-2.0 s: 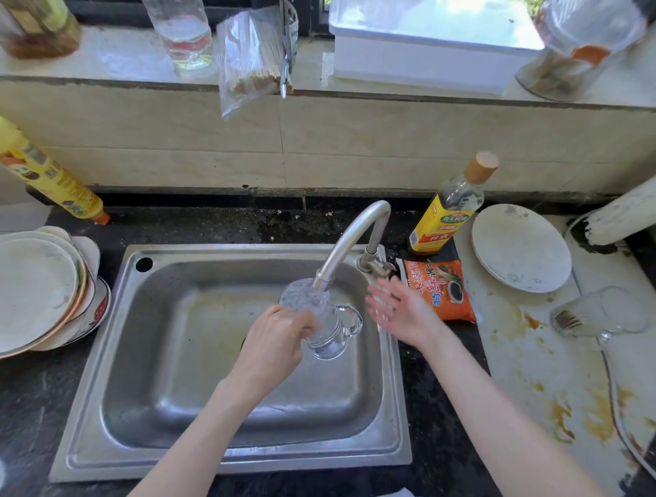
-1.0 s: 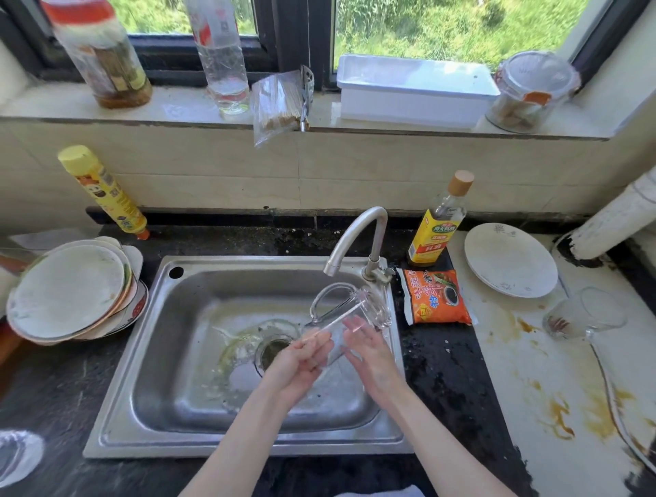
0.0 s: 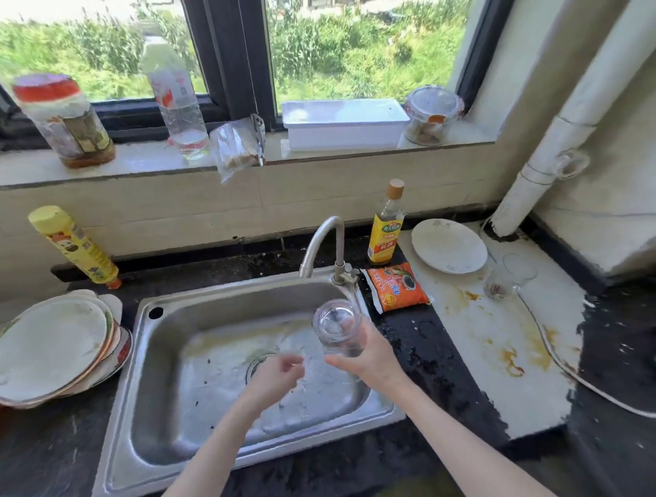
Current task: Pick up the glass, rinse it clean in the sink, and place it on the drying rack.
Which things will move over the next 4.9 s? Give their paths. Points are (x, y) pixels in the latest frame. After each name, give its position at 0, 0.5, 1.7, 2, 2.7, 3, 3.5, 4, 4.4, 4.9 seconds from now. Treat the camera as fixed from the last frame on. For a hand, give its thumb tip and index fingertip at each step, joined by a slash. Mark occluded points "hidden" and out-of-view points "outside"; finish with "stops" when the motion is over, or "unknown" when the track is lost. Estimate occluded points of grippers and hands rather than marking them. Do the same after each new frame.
smooth clear glass mug: (338, 331) outside hidden hidden hidden hidden hidden hidden hidden hidden
left hand: (302, 363)/(302, 361) outside/(445, 487) unknown
right hand: (322, 361)/(336, 322) outside unknown

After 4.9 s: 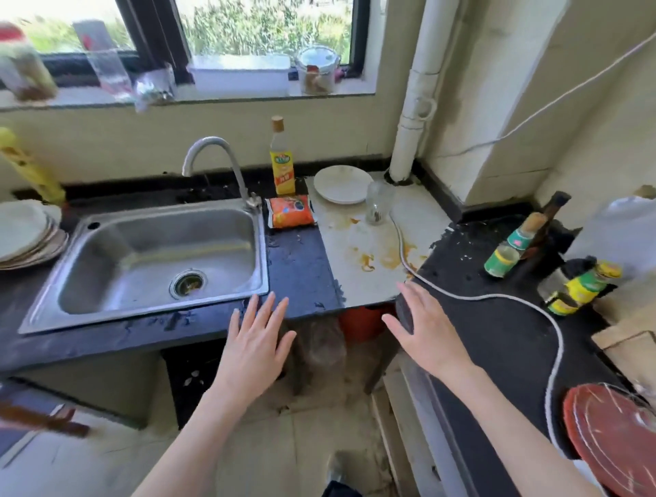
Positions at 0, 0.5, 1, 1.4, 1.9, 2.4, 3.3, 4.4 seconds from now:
ribbed clear glass mug: (378, 202) (378, 202) (378, 202) (367, 206) (260, 214) (194, 220) (196, 222) (204, 239)
left hand: (293, 331)/(283, 300) (320, 229)/(310, 213) (322, 217)/(320, 207) (318, 219)/(308, 205) (270, 222)/(250, 194) (197, 223)/(187, 207) (199, 224)/(188, 210) (208, 247)/(194, 226)
right hand: (384, 313)/(396, 277) (374, 216)/(389, 202) (369, 202)/(370, 211) (372, 210)/(367, 215) (279, 208)/(274, 217) (209, 213)/(203, 218) (238, 220)/(239, 207) (239, 224)/(235, 223)

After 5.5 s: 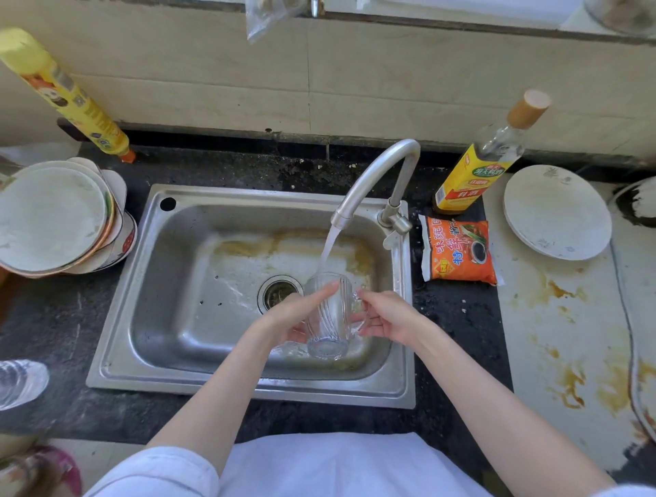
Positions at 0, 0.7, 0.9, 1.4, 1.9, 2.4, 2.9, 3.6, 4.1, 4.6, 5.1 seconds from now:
ribbed clear glass mug: (329, 315) (326, 278) (327, 267) (328, 260) (331, 268) (326, 303) (327, 270) (338, 270) (345, 249) (331, 270) (351, 275)
left hand: (340, 281)/(332, 311) (336, 304)/(320, 257) (338, 303)/(325, 247) (333, 295)/(321, 236) (339, 301)/(328, 243) (325, 266)/(327, 269) (312, 240)/(309, 236) (319, 237)/(315, 230) (350, 256)/(326, 219) (298, 218)/(328, 235) (330, 266)/(329, 264)
right hand: (353, 289)/(357, 307) (353, 273)/(361, 281) (354, 273)/(366, 278) (354, 269)/(350, 276) (359, 275)/(350, 284) (352, 276)/(355, 296) (350, 248)/(337, 256) (364, 245)/(344, 245) (371, 225)/(328, 235) (341, 238)/(318, 241) (377, 232)/(329, 248)

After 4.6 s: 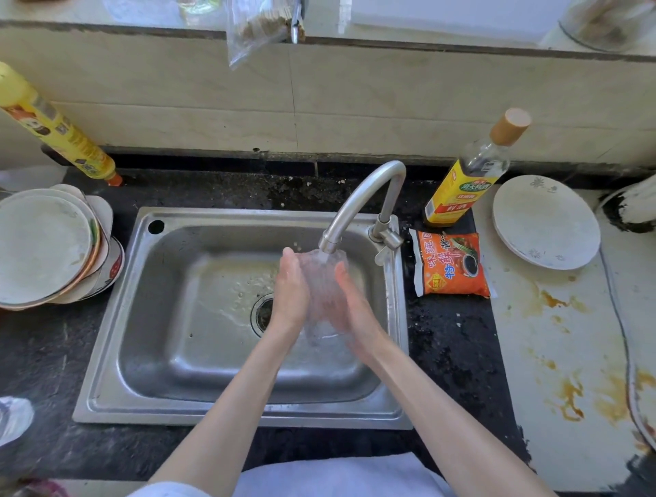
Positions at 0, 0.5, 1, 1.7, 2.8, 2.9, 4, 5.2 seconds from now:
ribbed clear glass mug: (322, 292) (343, 297) (340, 296) (331, 276) (325, 305) (330, 295) (336, 285) (337, 284)
left hand: (286, 241)/(318, 255) (321, 289)/(319, 288) (327, 317)/(329, 317) (324, 309)/(329, 300) (333, 329)/(340, 316) (340, 318)/(342, 311) (340, 297)/(338, 294) (320, 292)/(326, 303)
right hand: (330, 261)/(308, 262) (367, 251)/(319, 268) (357, 267)/(331, 279) (361, 264)/(325, 270) (340, 279)/(322, 302) (346, 280)/(324, 299) (357, 278)/(337, 277) (367, 275)/(360, 277)

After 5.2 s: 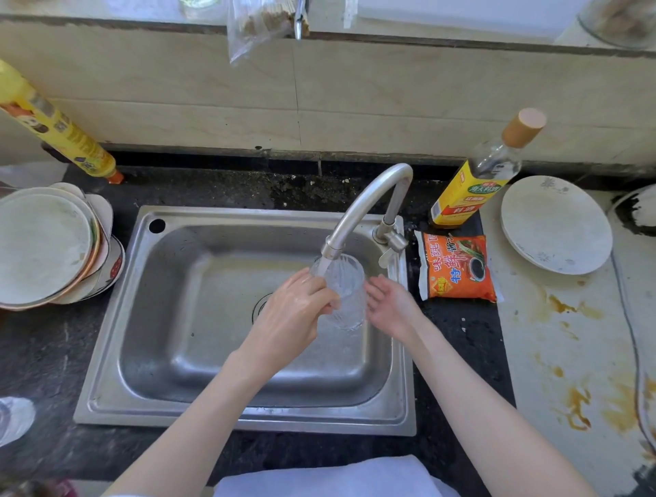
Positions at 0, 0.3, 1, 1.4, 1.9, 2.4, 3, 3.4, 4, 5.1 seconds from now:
ribbed clear glass mug: (339, 290) (333, 286) (335, 287) (340, 298) (343, 308) (333, 312) (337, 342) (345, 437) outside hidden
left hand: (322, 298)/(328, 309) (317, 296)/(326, 307) (318, 297)/(328, 306) (323, 307)/(334, 309) (326, 334)/(328, 327) (347, 340)/(315, 282) (350, 392)/(344, 313) (321, 443)/(339, 408) outside unknown
right hand: (370, 278)/(363, 280) (377, 279)/(371, 269) (411, 242)/(397, 240) (367, 300)/(336, 308) (364, 306)/(380, 290) (344, 301)/(353, 284) (363, 338)/(364, 345) (366, 449)/(367, 450) outside unknown

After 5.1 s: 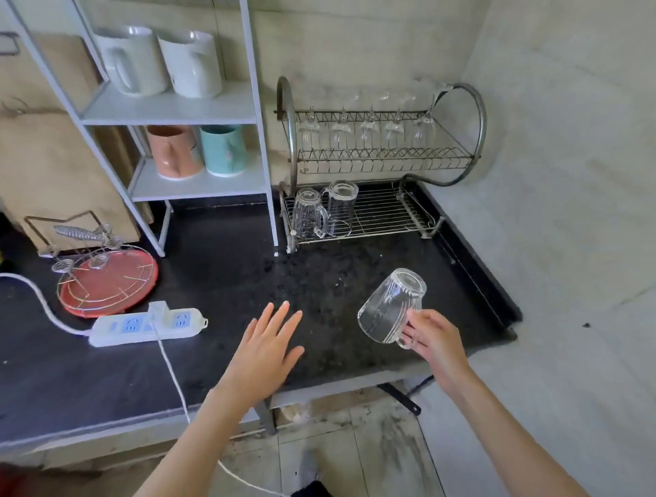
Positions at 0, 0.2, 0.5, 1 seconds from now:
ribbed clear glass mug: (392, 306) (398, 258) (392, 222) (369, 200)
left hand: (302, 340)/(299, 302) (312, 284)/(307, 252) (318, 258)/(311, 231) (313, 251)/(298, 224)
right hand: (406, 313)/(403, 323) (408, 265)/(406, 272) (399, 227)/(398, 232) (372, 208)/(375, 210)

